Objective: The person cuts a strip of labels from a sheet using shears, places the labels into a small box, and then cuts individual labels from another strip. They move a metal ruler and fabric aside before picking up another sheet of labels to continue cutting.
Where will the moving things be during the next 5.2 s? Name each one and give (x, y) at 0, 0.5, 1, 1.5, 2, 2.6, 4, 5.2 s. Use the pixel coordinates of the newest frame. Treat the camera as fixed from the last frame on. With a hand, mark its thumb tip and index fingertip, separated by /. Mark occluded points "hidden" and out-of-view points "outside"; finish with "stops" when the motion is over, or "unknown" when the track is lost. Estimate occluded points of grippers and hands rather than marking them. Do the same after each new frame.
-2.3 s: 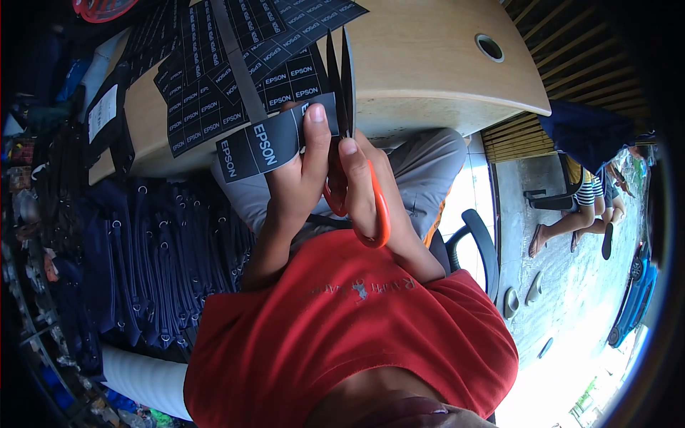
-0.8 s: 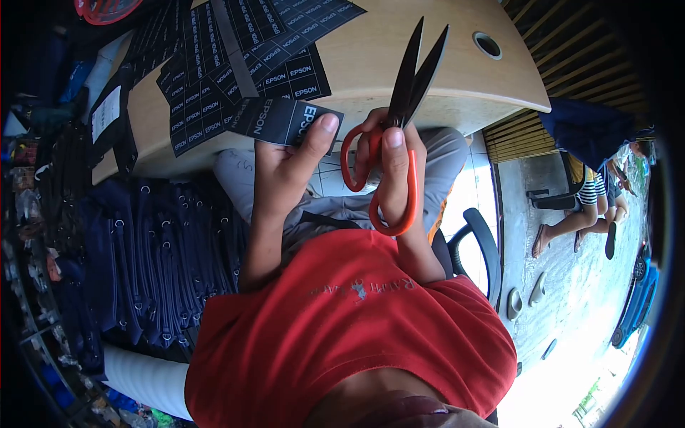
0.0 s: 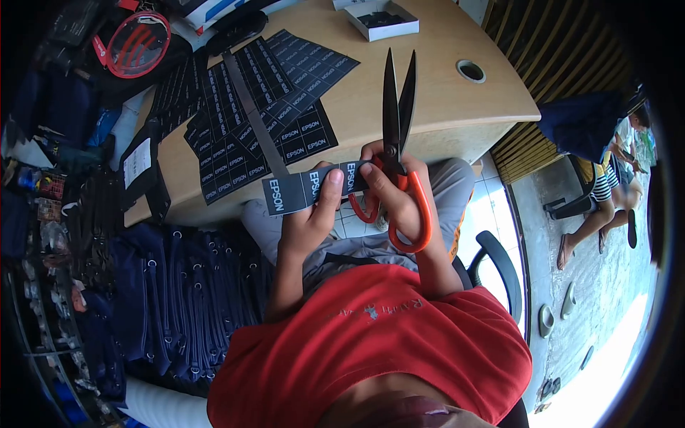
orange-handled shears: (394, 160) (350, 204) (339, 215) (344, 206) stops
strip of black Epson labels: (316, 186) (282, 174) (297, 181) (307, 182) (310, 183) (310, 184) (308, 183) (302, 185)
left hand: (336, 170)/(338, 191) (285, 165)/(291, 155) (303, 169)/(311, 174) (316, 166)/(318, 182) (320, 168)/(319, 185) (320, 171)/(319, 185) (317, 173)/(320, 186) (313, 178)/(317, 186)
right hand: (365, 167)/(362, 165) (352, 226)/(336, 202) (319, 234)/(329, 212) (326, 218)/(336, 217) (329, 218)/(341, 219) (332, 218)/(341, 220) (339, 210)/(339, 222) (335, 213)/(341, 227)

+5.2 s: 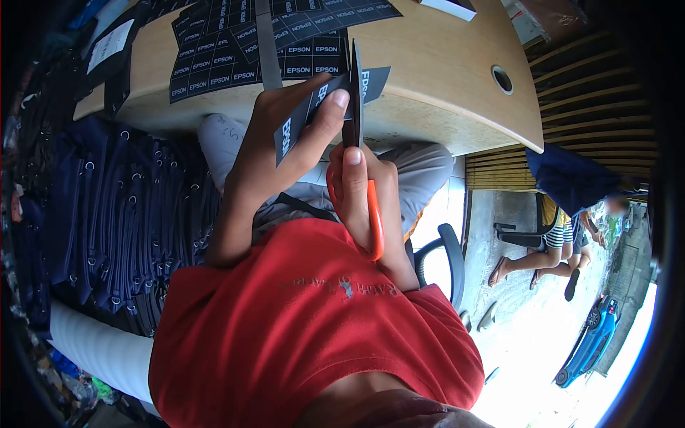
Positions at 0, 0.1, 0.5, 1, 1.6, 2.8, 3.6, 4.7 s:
orange-handled shears: (354, 142) (354, 142) (354, 122) (349, 56) (355, 39) (457, 109) (475, 155) (449, 109)
strip of black Epson labels: (323, 101) (323, 100) (325, 78) (322, 16) (305, 5) (405, 71) (448, 124) (409, 95)
left hand: (347, 97)/(336, 110) (347, 96)/(336, 110) (343, 75)/(338, 81) (339, 7)/(330, 29) (321, 3)/(313, 28) (419, 101)/(400, 93) (334, 46)/(332, 35) (414, 81)/(411, 81)
right hand: (345, 150)/(337, 169) (345, 149)/(338, 168) (346, 126)/(340, 155) (349, 50)/(340, 88) (360, 34)/(342, 70) (440, 91)/(428, 92) (461, 145)/(457, 142) (434, 106)/(428, 105)

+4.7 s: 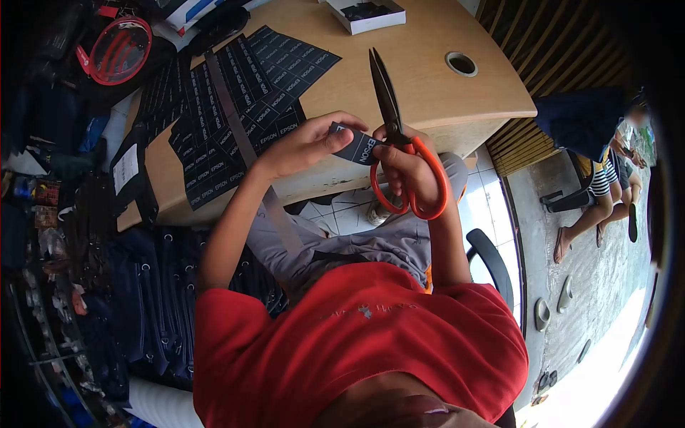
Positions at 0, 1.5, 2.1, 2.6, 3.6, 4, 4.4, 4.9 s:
orange-handled shears: (397, 139) (320, 197) (326, 193) (325, 197) stops
strip of black Epson labels: (356, 146) (297, 126) (309, 146) (309, 150) (304, 147) (305, 147) (305, 148) (301, 151)
left hand: (351, 133)/(360, 127) (275, 130)/(291, 149) (298, 149)/(307, 159) (294, 154)/(299, 161) (293, 155)/(298, 171) (296, 155)/(302, 170) (298, 155)/(303, 170) (296, 159)/(300, 173)
right hand: (379, 146)/(377, 145) (313, 198)/(312, 207) (318, 199)/(318, 202) (316, 206)/(320, 207) (317, 206)/(322, 212) stops

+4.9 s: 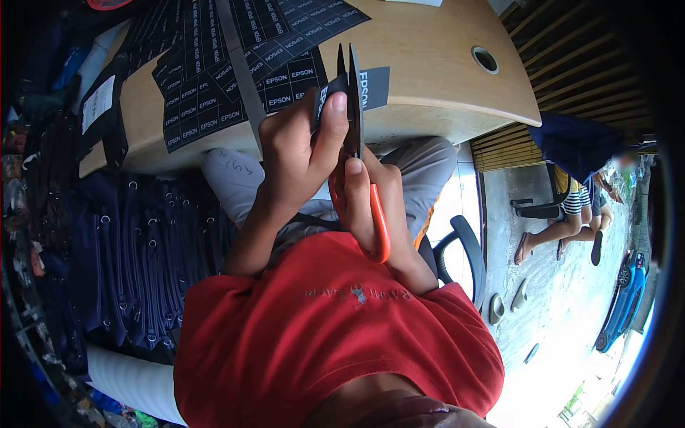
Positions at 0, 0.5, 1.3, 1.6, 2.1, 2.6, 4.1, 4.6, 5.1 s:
orange-handled shears: (354, 153) (352, 152) (334, 150) (333, 145) (322, 139) (335, 146) (449, 193) (381, 199) (336, 202)
strip of black Epson labels: (348, 91) (335, 94) (319, 97) (316, 99) (298, 95) (278, 88) hidden hidden hidden
left hand: (343, 98)/(336, 117) (304, 95)/(318, 81) (260, 55)/(344, 51) (274, 65)/(333, 63) (255, 69)/(313, 62) (230, 73)/(278, 51) (184, 50)/(186, 41) (239, 162)/(229, 146) (251, 145)/(262, 128)
right hand: (345, 161)/(340, 170) (343, 162)/(335, 170) (331, 154)/(326, 169) (333, 146)/(329, 169) (320, 139)/(321, 165) (348, 135)/(329, 170) (443, 185)/(437, 189) (372, 209)/(383, 197) (333, 210)/(335, 194)

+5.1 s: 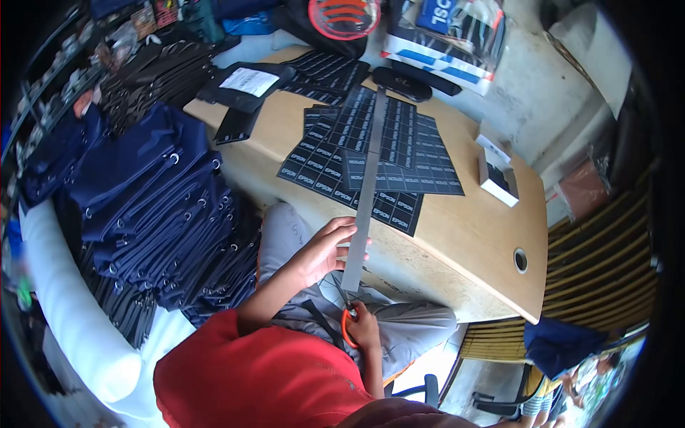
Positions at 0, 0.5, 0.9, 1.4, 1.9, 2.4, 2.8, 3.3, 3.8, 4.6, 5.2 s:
long metal ruler: (369, 177) (358, 160) (345, 153) (311, 136) (325, 135) (341, 139) (331, 156) (331, 156) (331, 156) (331, 156) (340, 150)
black Epson label sheet: (375, 126) (375, 126) (375, 126) (375, 126) (375, 126) (375, 126) (375, 126) (383, 127) (399, 114) (392, 136) (392, 136)
left hand: (352, 227)/(361, 221) (326, 209)/(337, 207) (303, 188)/(311, 186) (259, 169)/(256, 158) (276, 169)/(270, 167) (289, 187)/(280, 176) (377, 173)/(386, 136) (388, 161)/(394, 147) (403, 121)/(404, 111) (368, 145)/(368, 131) (290, 180)/(275, 169)

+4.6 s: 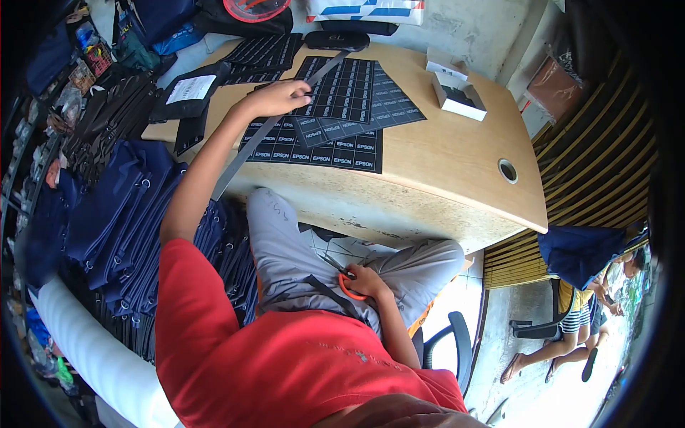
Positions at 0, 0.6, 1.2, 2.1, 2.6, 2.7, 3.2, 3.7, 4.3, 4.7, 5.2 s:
long metal ruler: (262, 131) (273, 114) (260, 116) (269, 112) (269, 112) (269, 112) (269, 112) (269, 112) (269, 112) hidden hidden
black Epson label sheet: (377, 107) (377, 107) (377, 107) (382, 103) (375, 98) (378, 93) (351, 50) (335, 46) (358, 44) (362, 82) (358, 111)
left hand: (309, 103)/(307, 91) (248, 161)/(232, 156) (248, 156)/(236, 163) (383, 125)/(379, 104) (380, 97)/(372, 95) (378, 85)/(368, 83) (355, 20)/(350, 19) (343, 4)/(342, 4) outside (372, 46)/(371, 51) (361, 59)/(348, 42)

